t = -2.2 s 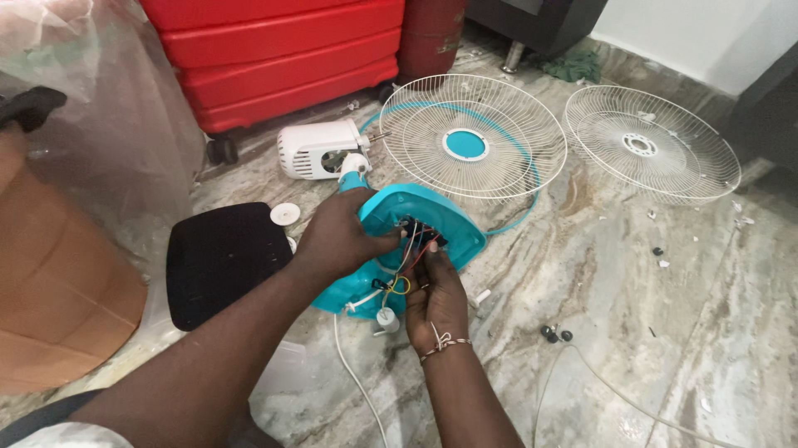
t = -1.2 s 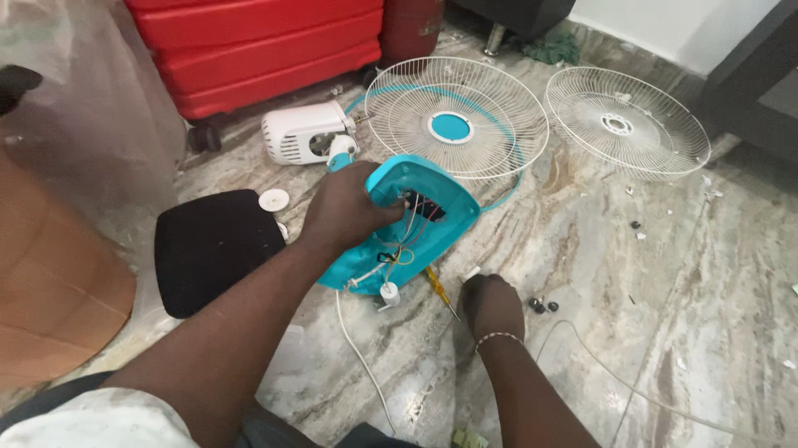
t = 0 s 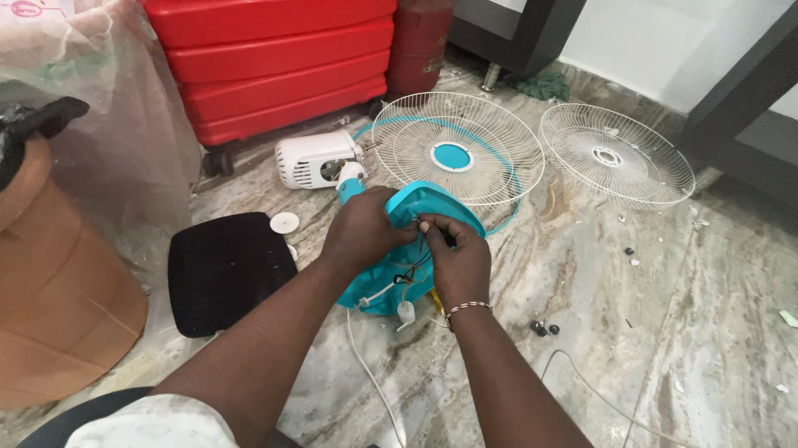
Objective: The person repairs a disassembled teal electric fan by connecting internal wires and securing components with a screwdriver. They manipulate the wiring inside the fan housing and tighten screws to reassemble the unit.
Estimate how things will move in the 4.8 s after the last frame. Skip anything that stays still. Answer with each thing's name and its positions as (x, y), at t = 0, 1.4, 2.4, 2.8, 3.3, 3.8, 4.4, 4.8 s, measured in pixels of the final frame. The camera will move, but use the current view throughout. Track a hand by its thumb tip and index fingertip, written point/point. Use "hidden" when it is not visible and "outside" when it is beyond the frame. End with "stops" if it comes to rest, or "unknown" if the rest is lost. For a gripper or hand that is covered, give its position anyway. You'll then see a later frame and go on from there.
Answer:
right hand: (423, 227)/(423, 219) (417, 225)/(418, 223) (416, 223)/(422, 226) (414, 224)/(421, 232) (409, 223)/(425, 233) (410, 228)/(424, 233) (485, 315)/(490, 314) (498, 322)/(501, 318)

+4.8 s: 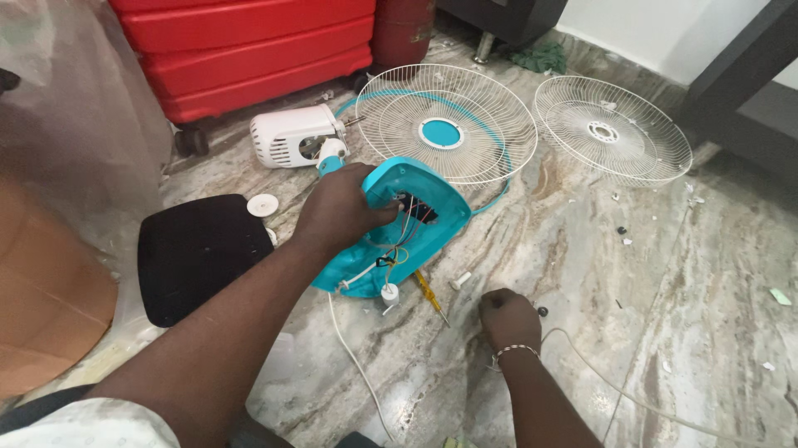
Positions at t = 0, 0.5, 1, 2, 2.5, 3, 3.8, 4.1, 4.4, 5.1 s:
right hand: (481, 305)/(484, 300) (480, 315)/(479, 308) (491, 304)/(494, 304) (430, 221)/(435, 214) (400, 206)/(403, 198) (395, 204)/(402, 199) (390, 200)/(401, 207) (389, 200)/(399, 208) (389, 199)/(401, 209) (389, 207)/(402, 210)

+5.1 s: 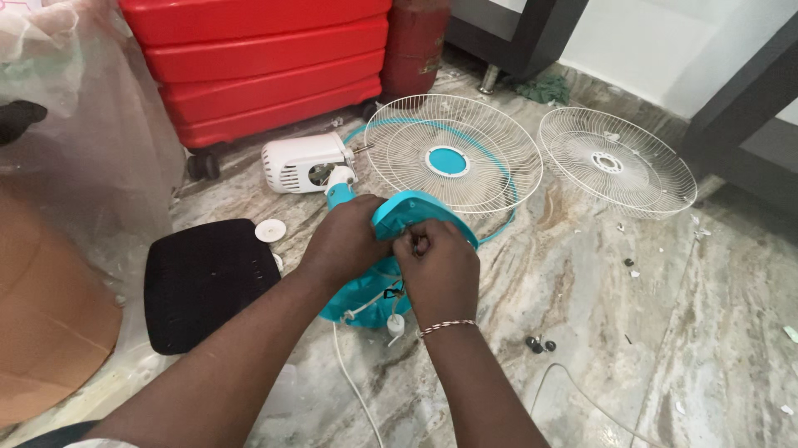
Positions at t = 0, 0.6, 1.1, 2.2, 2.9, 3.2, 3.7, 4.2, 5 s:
yellow screwdriver: (429, 318) (429, 318) (434, 323) (517, 251) (487, 285) (437, 254) (420, 273) stops
right hand: (400, 239)/(413, 242) (430, 249)/(434, 243) (440, 331)/(443, 313) (532, 243)/(528, 236) (528, 226)/(509, 236) (437, 237)/(443, 217) (425, 259)/(428, 237) stops

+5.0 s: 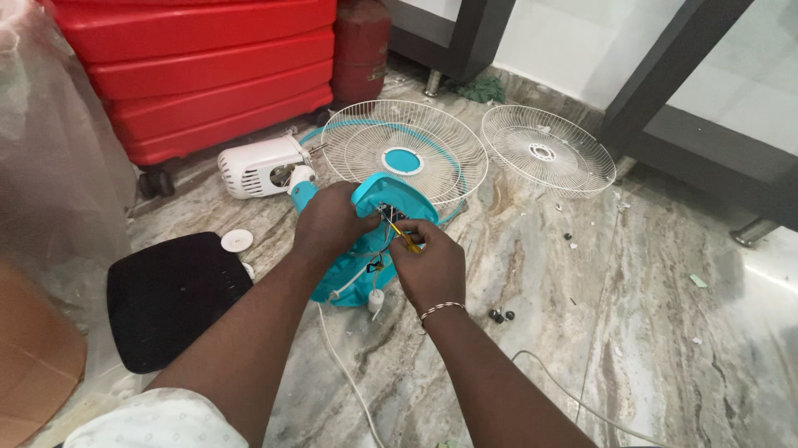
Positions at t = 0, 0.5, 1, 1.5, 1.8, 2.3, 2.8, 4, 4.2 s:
yellow screwdriver: (403, 236) (396, 230) (398, 235) (390, 227) (392, 228) (391, 225) (399, 241) (391, 229) (394, 245)
right hand: (394, 238)/(397, 226) (394, 234)/(396, 228) (389, 240)/(399, 232) (381, 233)/(387, 235) (391, 233)/(395, 235) (389, 233)/(394, 232) (392, 227)/(391, 236) (385, 237)/(389, 237) (382, 231)/(382, 235)

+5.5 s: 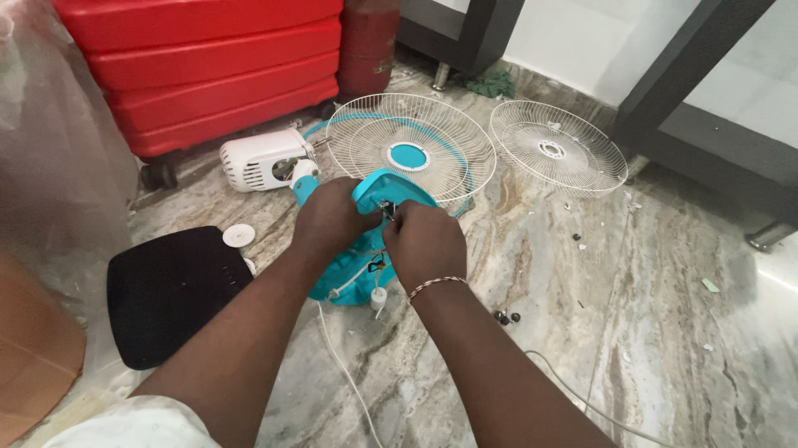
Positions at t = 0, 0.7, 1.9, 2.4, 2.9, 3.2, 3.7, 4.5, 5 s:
yellow screwdriver: (393, 219) hidden (406, 243) (400, 235) (394, 227) (402, 237) (395, 224) (399, 239) (396, 225)
right hand: (392, 223)/(397, 227) (393, 217)/(398, 222) (388, 216)/(387, 220) (379, 236)/(383, 222) (394, 233)/(393, 222) stops

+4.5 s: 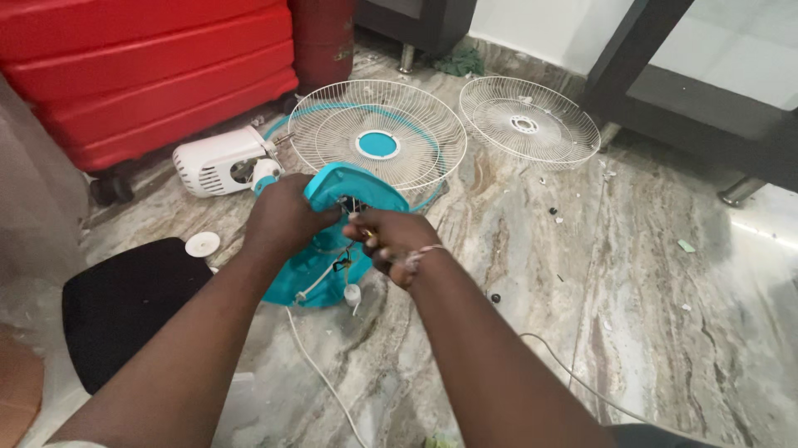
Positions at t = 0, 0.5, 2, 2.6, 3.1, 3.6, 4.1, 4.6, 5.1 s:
yellow screwdriver: (368, 233) (361, 219) hidden hidden (348, 217) (351, 220) (353, 223) (356, 226) hidden

